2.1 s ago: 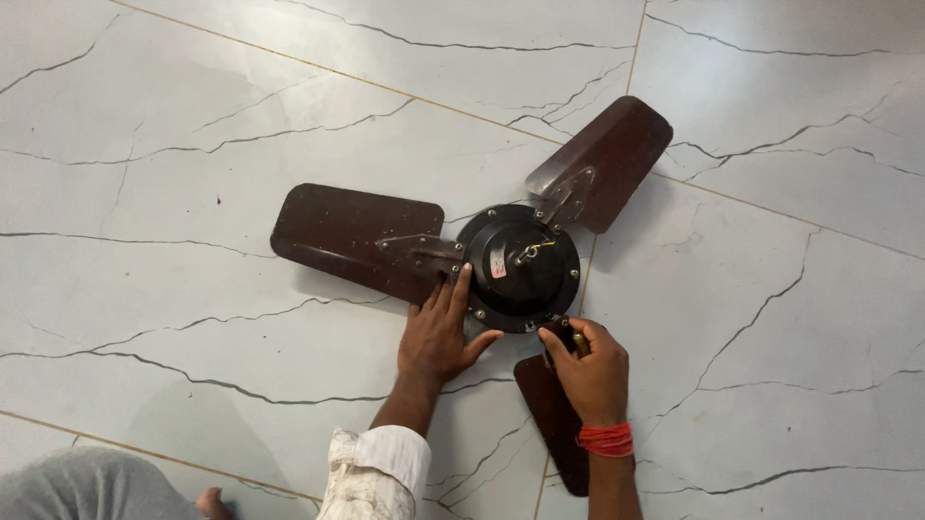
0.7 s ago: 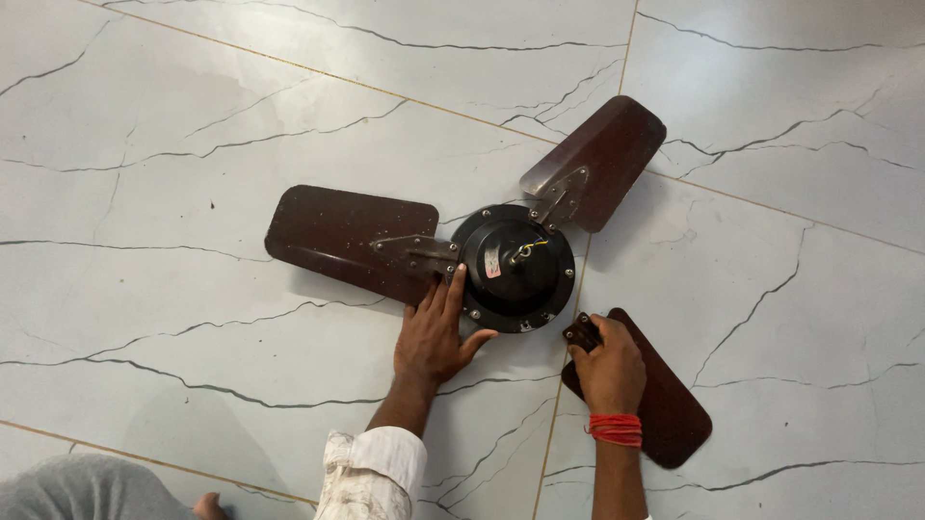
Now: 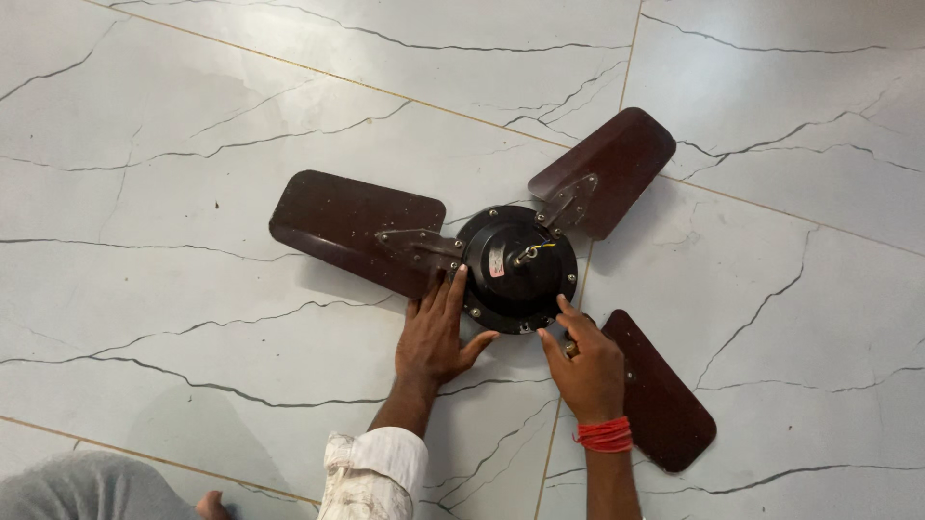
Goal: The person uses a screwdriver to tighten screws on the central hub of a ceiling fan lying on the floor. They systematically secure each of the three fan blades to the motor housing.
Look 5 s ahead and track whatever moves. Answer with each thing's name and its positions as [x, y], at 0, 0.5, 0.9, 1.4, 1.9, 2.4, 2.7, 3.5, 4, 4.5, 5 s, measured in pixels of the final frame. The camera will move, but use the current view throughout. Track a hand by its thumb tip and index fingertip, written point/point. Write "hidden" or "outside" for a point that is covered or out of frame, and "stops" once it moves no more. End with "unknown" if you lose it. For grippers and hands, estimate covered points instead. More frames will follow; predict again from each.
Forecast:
small yellow screwdriver: [571, 348] [569, 348] [603, 335] [598, 328] [583, 323] [582, 322] [582, 321] [577, 318] [577, 318] [606, 345] [567, 322]
right hand: [540, 332]/[561, 296] [539, 331]/[549, 313] [584, 319]/[601, 301] [591, 324]/[614, 309] [582, 321]/[600, 304] [579, 321]/[596, 304] [576, 323]/[597, 308] [577, 319]/[593, 311] [577, 319]/[594, 307] [625, 334]/[619, 315] [537, 321]/[565, 294]

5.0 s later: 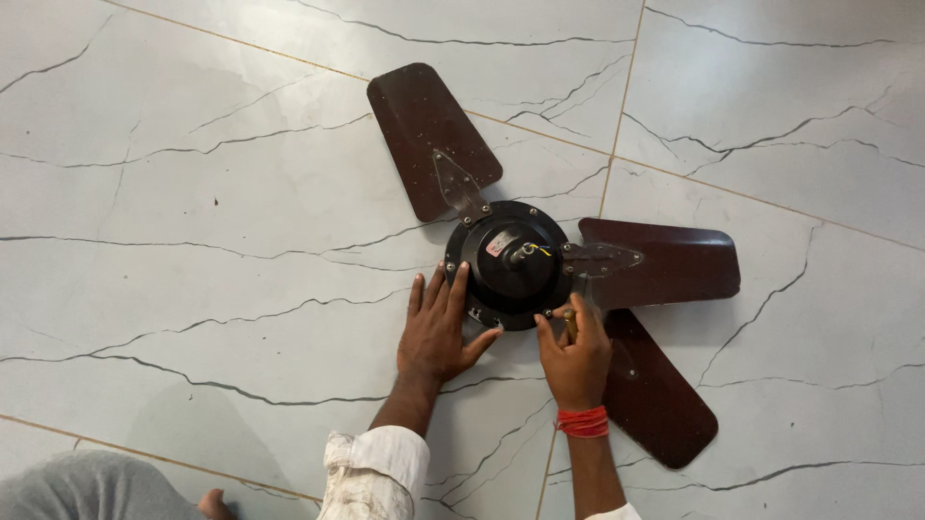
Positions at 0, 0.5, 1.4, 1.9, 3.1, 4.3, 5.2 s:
small yellow screwdriver: [569, 324] [554, 322] [559, 320] [558, 322] [553, 320] [589, 348] [614, 334]
small silver screw: [548, 313] [548, 314] [548, 315] hidden hidden hidden [567, 353]
right hand: [539, 322]/[567, 295] [545, 319]/[560, 292] [552, 317]/[559, 289] [547, 318]/[558, 290] [544, 317]/[551, 293] [569, 355]/[566, 347] [595, 322]/[599, 310]

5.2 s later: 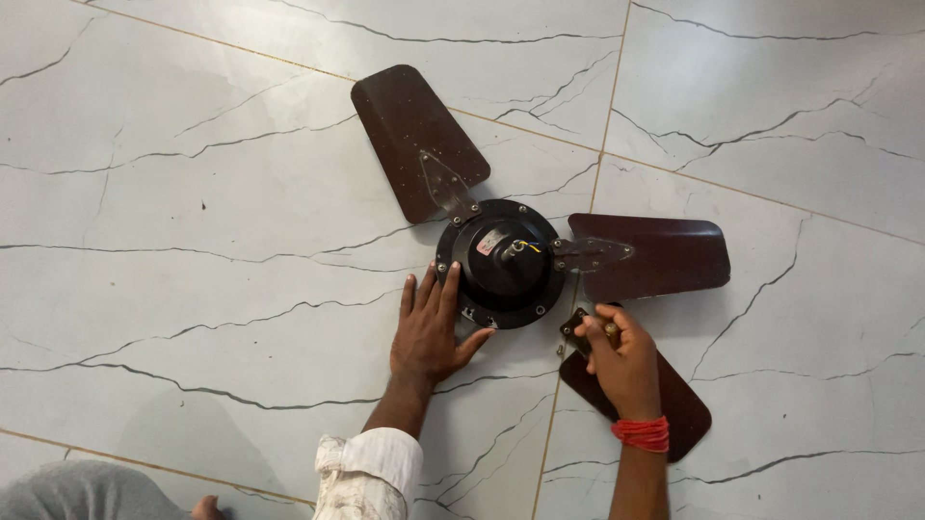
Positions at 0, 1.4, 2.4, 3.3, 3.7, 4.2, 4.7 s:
small yellow screwdriver: [607, 331] [555, 338] [585, 315] [575, 317] [570, 319] [566, 315] [561, 316]
left hand: [494, 331]/[452, 263] [491, 327]/[447, 261] [482, 325]/[480, 276] [487, 328]/[468, 269] stops
right hand: [588, 319]/[591, 307] [535, 329]/[552, 297] [584, 310]/[594, 298] [575, 315]/[587, 296] [568, 316]/[590, 302] [568, 316]/[584, 304] [565, 315]/[571, 304]

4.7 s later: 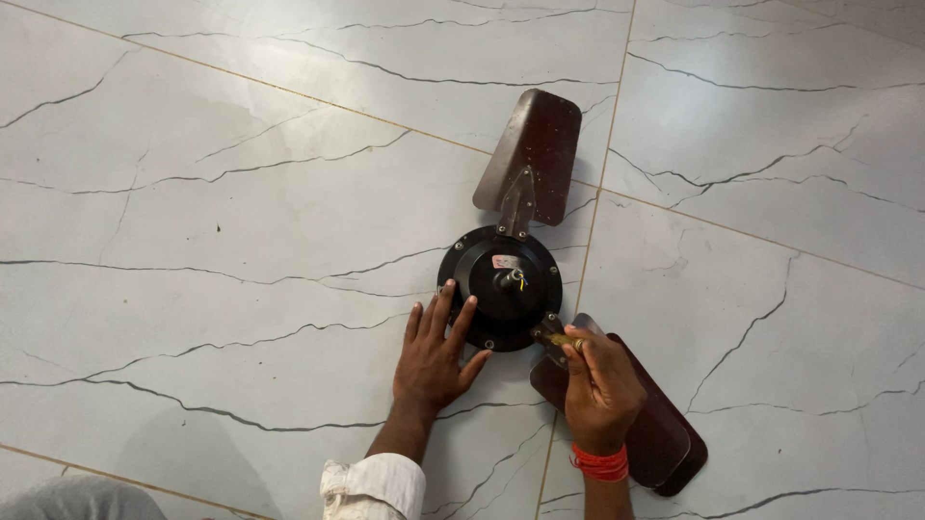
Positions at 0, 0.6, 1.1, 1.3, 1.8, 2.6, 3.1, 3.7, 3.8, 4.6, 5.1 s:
small yellow screwdriver: [565, 341] [562, 341] [567, 344] [567, 343] [565, 346] [732, 210] [732, 210] [732, 210] [732, 210] [720, 266] [536, 390]
right hand: [567, 341]/[573, 330] [567, 342]/[571, 329] [573, 350]/[590, 348] [578, 348]/[590, 356] [571, 351]/[581, 351] [611, 338]/[614, 338] [596, 341]/[602, 339] [687, 257]/[697, 240] [695, 246]/[713, 223] [717, 257]/[724, 253] [511, 415]/[519, 415]

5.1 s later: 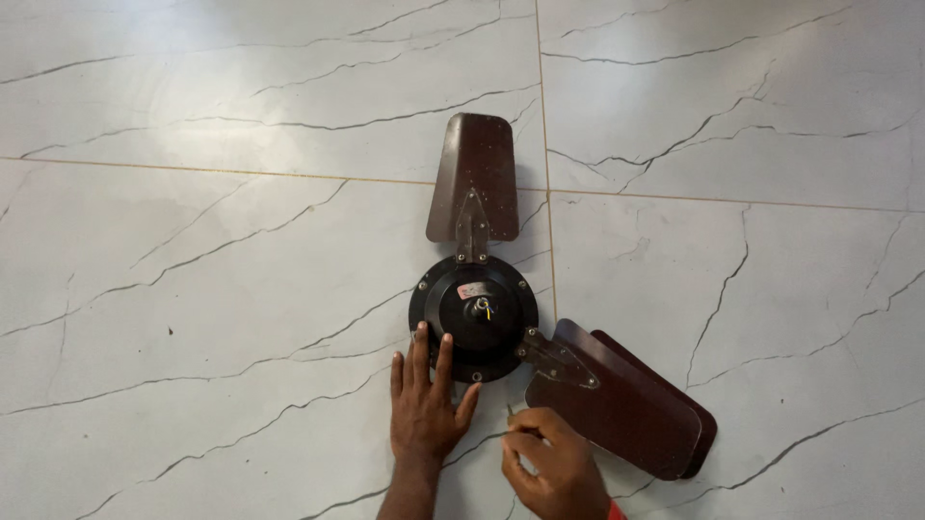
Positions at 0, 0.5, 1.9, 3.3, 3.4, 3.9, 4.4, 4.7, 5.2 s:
small yellow screwdriver: [513, 419] [516, 418] [546, 350] [549, 348] [548, 348] [501, 419] [501, 419] outside [533, 386]
right hand: [499, 444]/[506, 442] [513, 430]/[525, 427] [559, 352]/[569, 351] [558, 350]/[571, 354] [559, 351]/[569, 356] [563, 359]/[554, 347] [498, 460]/[518, 446] outside/[493, 504] [537, 379]/[557, 389]

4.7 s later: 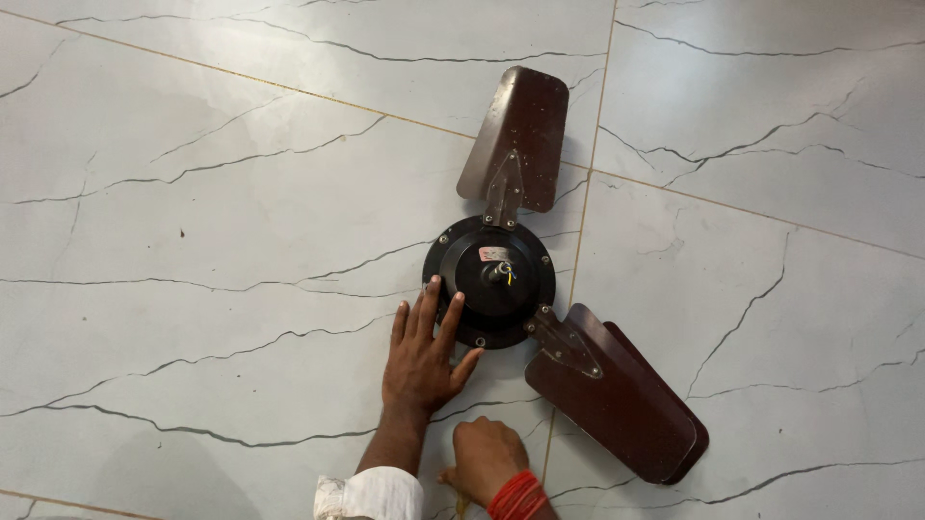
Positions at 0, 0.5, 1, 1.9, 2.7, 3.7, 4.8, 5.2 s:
small yellow screwdriver: [461, 504] [538, 363] [574, 328] [561, 329] [559, 329] stops
right hand: [443, 487]/[471, 467] [545, 356]/[563, 370] [583, 333]/[597, 326] [574, 331]/[583, 323] [570, 337]/[585, 350] [568, 337]/[579, 337] [573, 335]/[581, 335] [560, 337]/[579, 334]

